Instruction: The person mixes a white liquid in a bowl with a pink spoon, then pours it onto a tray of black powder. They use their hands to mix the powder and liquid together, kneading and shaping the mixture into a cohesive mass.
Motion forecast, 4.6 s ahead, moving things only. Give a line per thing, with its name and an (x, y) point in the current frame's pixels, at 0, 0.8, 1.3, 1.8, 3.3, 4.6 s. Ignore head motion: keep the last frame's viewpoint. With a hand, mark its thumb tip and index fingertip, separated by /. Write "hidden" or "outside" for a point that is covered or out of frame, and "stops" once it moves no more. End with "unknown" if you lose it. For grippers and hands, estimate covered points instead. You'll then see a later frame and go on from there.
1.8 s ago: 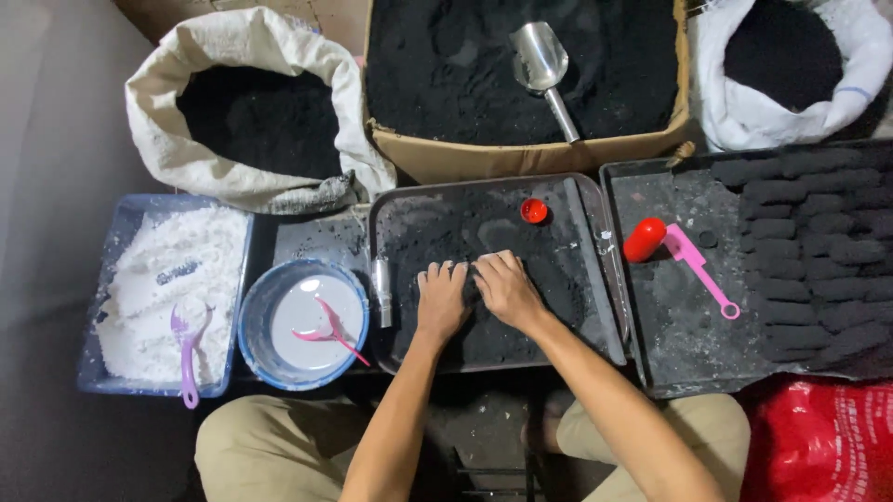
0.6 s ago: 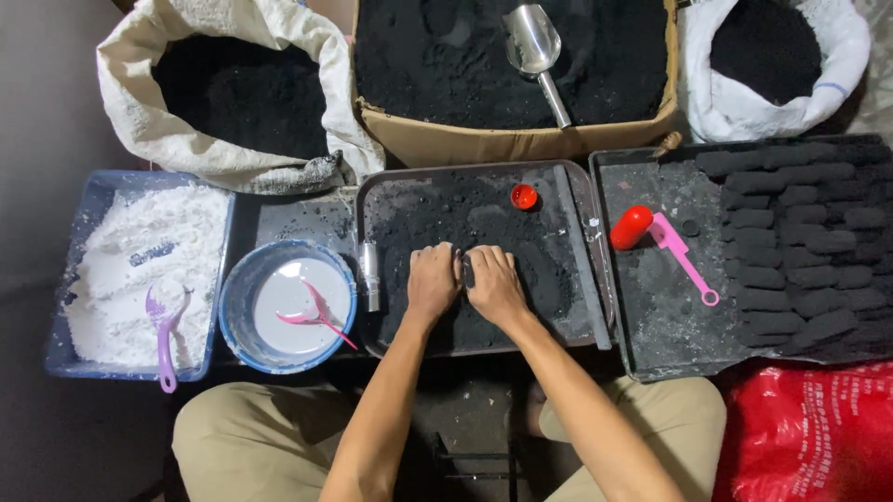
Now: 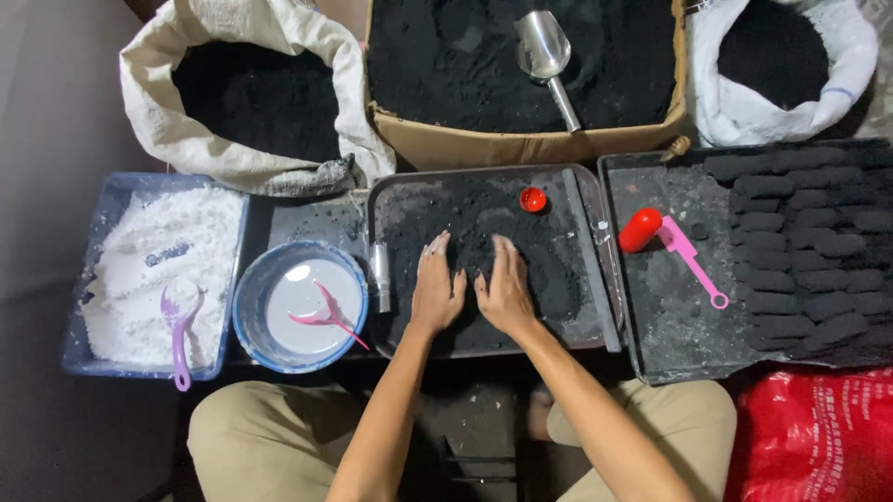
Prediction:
right hand: (482, 274)/(493, 237) (464, 269)/(462, 257) (484, 280)/(474, 255) (456, 269)/(449, 244) (488, 262)/(483, 248) (462, 282)/(462, 241)

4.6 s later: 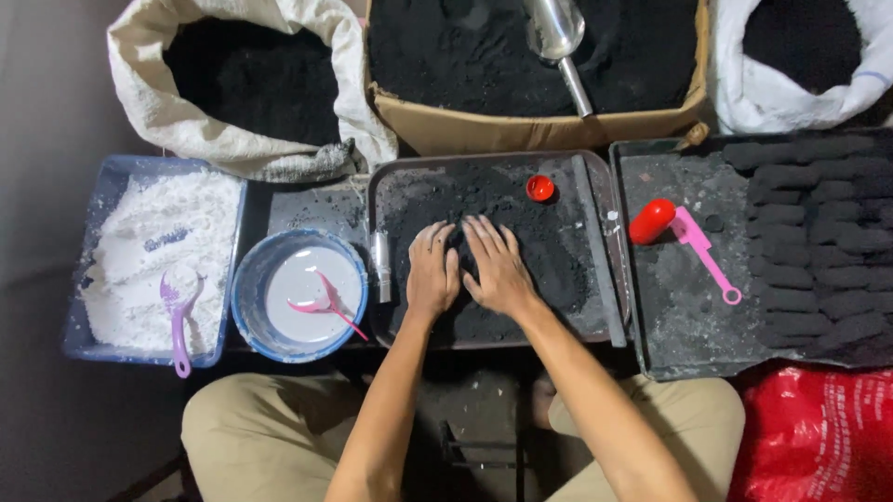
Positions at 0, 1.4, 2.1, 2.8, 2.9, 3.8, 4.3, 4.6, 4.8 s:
left hand: (451, 251)/(452, 227) (456, 256)/(451, 246) (453, 259)/(450, 237) (445, 276)/(450, 247) (443, 278)/(448, 251) (445, 273)/(438, 248) (470, 283)/(464, 237) (466, 261)/(459, 250) (468, 260)/(455, 255)
right hand: (463, 271)/(463, 228) (470, 251)/(465, 230) (482, 248)/(480, 244) (473, 248)/(483, 241) (473, 249)/(483, 243) (467, 250)/(470, 239) (479, 260)/(477, 252) (480, 256)/(485, 228) (479, 255)/(475, 241)

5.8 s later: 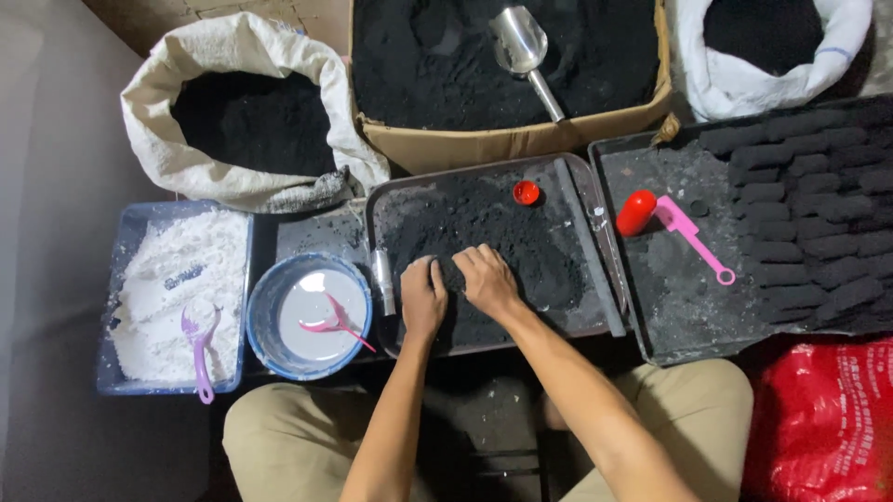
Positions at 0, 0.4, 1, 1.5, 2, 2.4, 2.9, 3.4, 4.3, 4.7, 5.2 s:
left hand: (436, 263)/(437, 259) (450, 275)/(437, 240) (458, 263)/(453, 230) (459, 265)/(448, 269) (435, 258)/(433, 240) (445, 258)/(445, 243) (432, 254)/(435, 235) (453, 259)/(447, 244) (439, 250)/(438, 245) (448, 251)/(448, 241) (439, 248)/(440, 246)
right hand: (462, 273)/(456, 265) (475, 288)/(471, 235) (462, 250)/(467, 249) (465, 258)/(467, 254) (443, 252)/(439, 227) (459, 276)/(465, 277) (464, 329)/(467, 251) (458, 268)/(449, 259) (458, 289)/(457, 233) (456, 261)/(459, 258) (462, 284)/(489, 217)

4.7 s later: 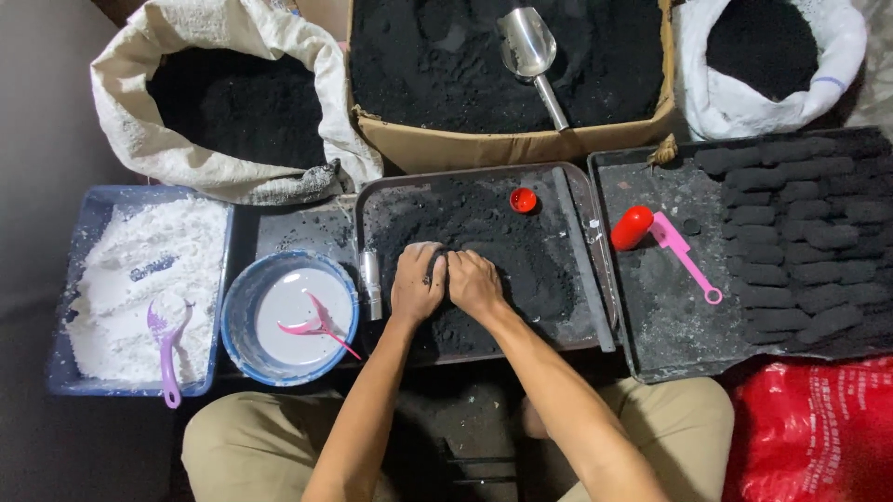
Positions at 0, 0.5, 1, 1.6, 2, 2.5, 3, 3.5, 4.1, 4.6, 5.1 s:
damp black powder mixture: (446, 271) (458, 268) (447, 270) (461, 272) (476, 275) (476, 270) (465, 271) (474, 282) (463, 271) (452, 268) (442, 269)
left hand: (442, 257)/(442, 246) (433, 253)/(433, 250) (428, 254)/(433, 249) (440, 248)/(438, 258) (491, 289)/(461, 238) (466, 253)/(464, 255) (436, 243)/(436, 255) (470, 286)/(468, 248) (448, 266)/(443, 245) (425, 255)/(429, 230) (428, 259)/(425, 230)
right hand: (449, 267)/(452, 263) (455, 291)/(486, 223) (449, 271)/(455, 262) (462, 286)/(475, 247) (502, 265)/(501, 243) (481, 274)/(489, 243) (475, 279)/(490, 244) (491, 271)/(496, 241) (469, 273)/(481, 232) (457, 265)/(465, 268) (439, 265)/(439, 258)

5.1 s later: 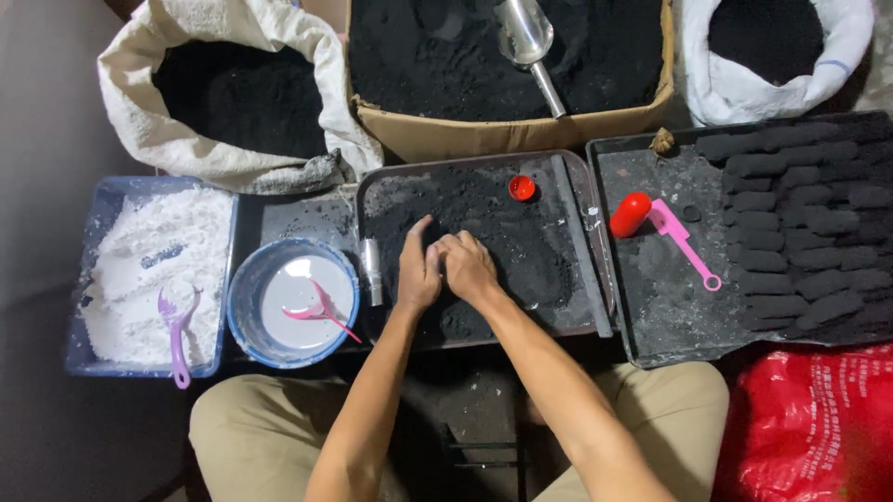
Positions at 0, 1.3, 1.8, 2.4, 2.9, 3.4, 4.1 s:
damp black powder mixture: (444, 257) (464, 262) (467, 257) (465, 254) (455, 263) (459, 265) (485, 275)
left hand: (429, 246)/(427, 218) (447, 218)/(432, 191) (465, 245)/(469, 230) (452, 232)/(456, 228) (455, 255)/(452, 237) (442, 253)/(433, 227) (458, 259)/(453, 232)
right hand: (441, 253)/(441, 246) (465, 287)/(488, 239) (461, 257)/(467, 223) (473, 242)/(480, 227) (457, 258)/(445, 238) (466, 229)/(477, 188) (546, 246)/(562, 227)

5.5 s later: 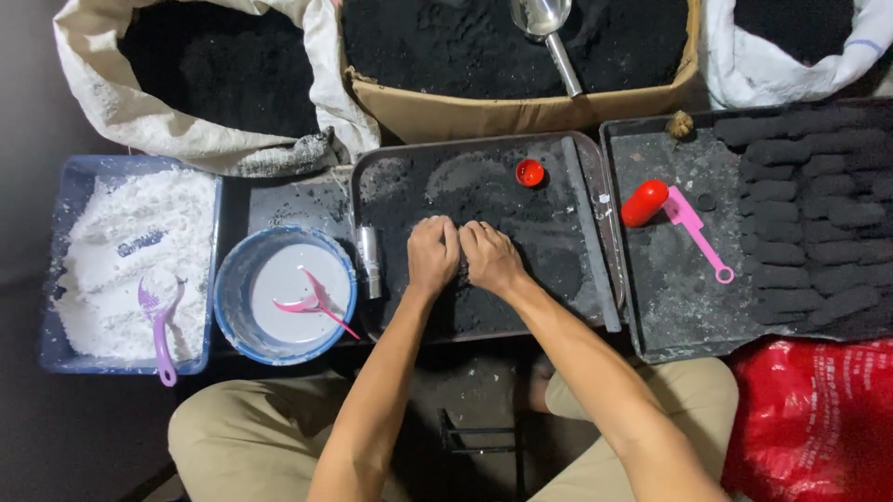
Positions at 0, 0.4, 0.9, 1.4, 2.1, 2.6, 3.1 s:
left hand: (449, 220)/(451, 239) (434, 218)/(445, 222) (440, 213)/(449, 239) (443, 232)/(448, 207) (463, 240)/(458, 214) (437, 255)/(401, 227) (429, 215)/(393, 194)
right hand: (466, 251)/(464, 241) (464, 282)/(467, 219) (460, 251)/(468, 226) (484, 237)/(486, 221) (475, 224)/(471, 213) (512, 245)/(523, 218) (510, 221)/(515, 199)

